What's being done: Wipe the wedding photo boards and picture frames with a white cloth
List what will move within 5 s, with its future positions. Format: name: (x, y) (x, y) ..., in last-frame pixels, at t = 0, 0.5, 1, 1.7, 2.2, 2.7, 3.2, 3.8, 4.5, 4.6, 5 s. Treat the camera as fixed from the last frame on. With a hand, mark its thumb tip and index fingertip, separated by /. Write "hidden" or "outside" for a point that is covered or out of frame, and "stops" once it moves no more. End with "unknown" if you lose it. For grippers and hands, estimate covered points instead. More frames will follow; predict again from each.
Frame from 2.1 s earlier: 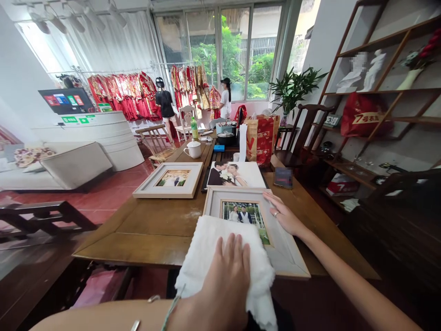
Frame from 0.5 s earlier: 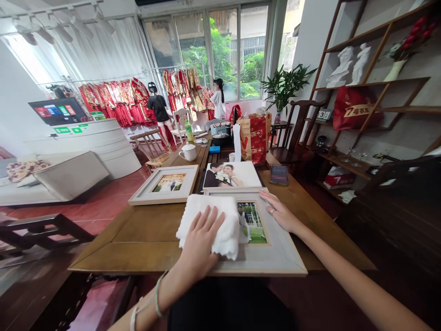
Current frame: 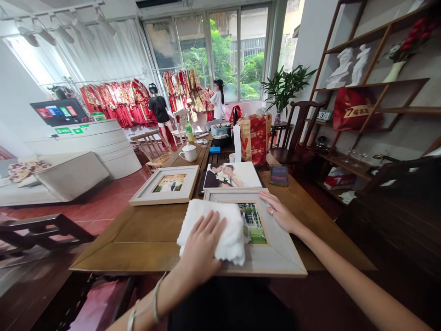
white cloth: (212, 231) (207, 239) (218, 223) (214, 284) (213, 202) (230, 277) (224, 205) (237, 224) (255, 250) (256, 267) (222, 219)
left hand: (214, 258)/(226, 221) (205, 272)/(218, 229) (222, 243)/(233, 208) (211, 325)/(238, 264) (222, 215)/(225, 192) (238, 307)/(250, 255) (236, 221)/(239, 198) (244, 247)/(251, 214) (267, 287)/(277, 243) (268, 322)/(283, 262) (229, 245)/(237, 215)

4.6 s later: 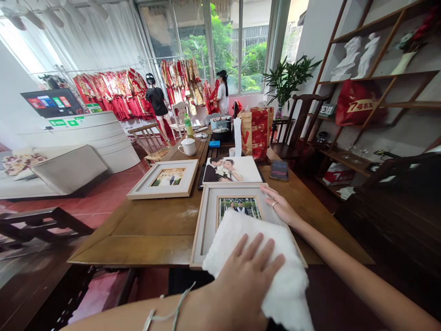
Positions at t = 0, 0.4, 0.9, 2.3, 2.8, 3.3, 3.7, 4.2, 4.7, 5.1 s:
white cloth: (256, 261) (222, 213) (206, 249) (217, 240) (218, 194) (229, 273) (229, 208) (230, 222) (234, 238) (229, 190)
left hand: (268, 314)/(283, 256) (229, 239)/(237, 209) (201, 286)/(225, 244) (214, 285)/(235, 232) (229, 207)/(233, 185) (237, 323)/(255, 248) (236, 228)/(245, 196) (238, 245)/(248, 216) (242, 266)/(256, 224) (238, 205)/(245, 182)

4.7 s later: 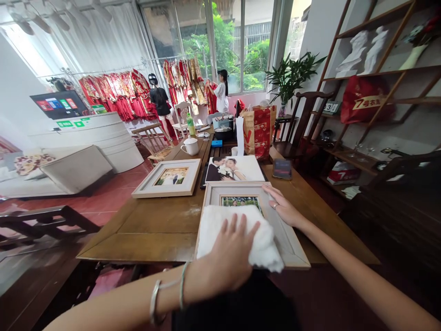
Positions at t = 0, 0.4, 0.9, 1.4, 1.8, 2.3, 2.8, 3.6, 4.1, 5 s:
white cloth: (236, 236) (231, 189) (252, 266) (240, 193) (250, 228) (246, 200) (256, 237) (242, 195) (249, 252) (238, 257)
left hand: (244, 264)/(258, 222) (240, 204)/(247, 182) (266, 309)/(280, 253) (248, 209)/(256, 185) (259, 254)/(272, 226) (255, 219)/(262, 193) (268, 266)/(281, 234) (254, 212)/(258, 189) (262, 275)/(269, 240) (255, 284)/(262, 249)
right hand: (269, 202)/(259, 187) (270, 201)/(260, 187) (270, 202)/(260, 187) (268, 197)/(261, 187) (270, 199)/(261, 187) (271, 195)/(262, 186) (272, 193)/(262, 184) (268, 201)/(262, 185) (271, 203)/(261, 186) (271, 204)/(261, 187)

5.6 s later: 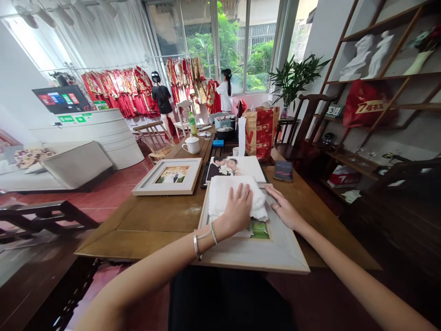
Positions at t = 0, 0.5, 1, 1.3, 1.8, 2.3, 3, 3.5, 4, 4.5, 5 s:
white cloth: (236, 198) (237, 269) (228, 200) (230, 239) (221, 203) (219, 231) (220, 193) (222, 264) (220, 205) (222, 229) (226, 219)
left hand: (244, 214)/(252, 193) (253, 299)/(258, 258) (237, 212)/(245, 190) (245, 257)/(249, 228) (231, 220)/(236, 194) (231, 257)/(240, 221) (228, 208)/(234, 185) (221, 302)/(243, 244) (225, 225)/(238, 195) (231, 250)/(245, 219) (230, 242)/(247, 208)

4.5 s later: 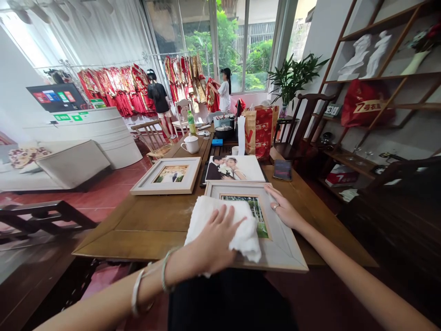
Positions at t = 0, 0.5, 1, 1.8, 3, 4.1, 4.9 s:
white cloth: (223, 228) (226, 218) (231, 235) (229, 193) (256, 264) (256, 268) (241, 232)
left hand: (231, 249)/(246, 218) (230, 241)/(247, 207) (240, 260)/(255, 226) (241, 212)/(248, 188) (274, 300)/(283, 251) (276, 324)/(288, 264) (243, 252)/(262, 224)

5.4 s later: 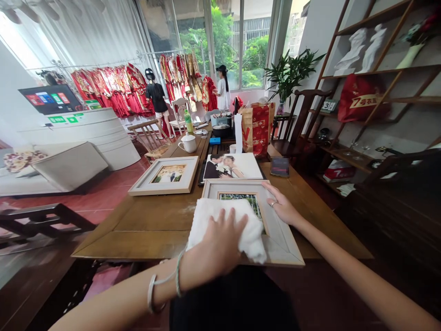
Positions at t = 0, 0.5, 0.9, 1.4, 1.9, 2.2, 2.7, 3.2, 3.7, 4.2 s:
white cloth: (226, 228) (210, 209) (213, 244) (216, 201) (224, 234) (217, 190) (229, 271) (226, 192) (235, 268) (225, 189)
left hand: (234, 247)/(245, 215) (217, 229)/(224, 204) (218, 272)/(230, 230) (222, 221)/(230, 195) (224, 262)/(244, 220) (226, 205)/(230, 181) (232, 314)/(250, 247) (234, 210)/(240, 183) (247, 311)/(254, 246) (233, 206)/(239, 182)

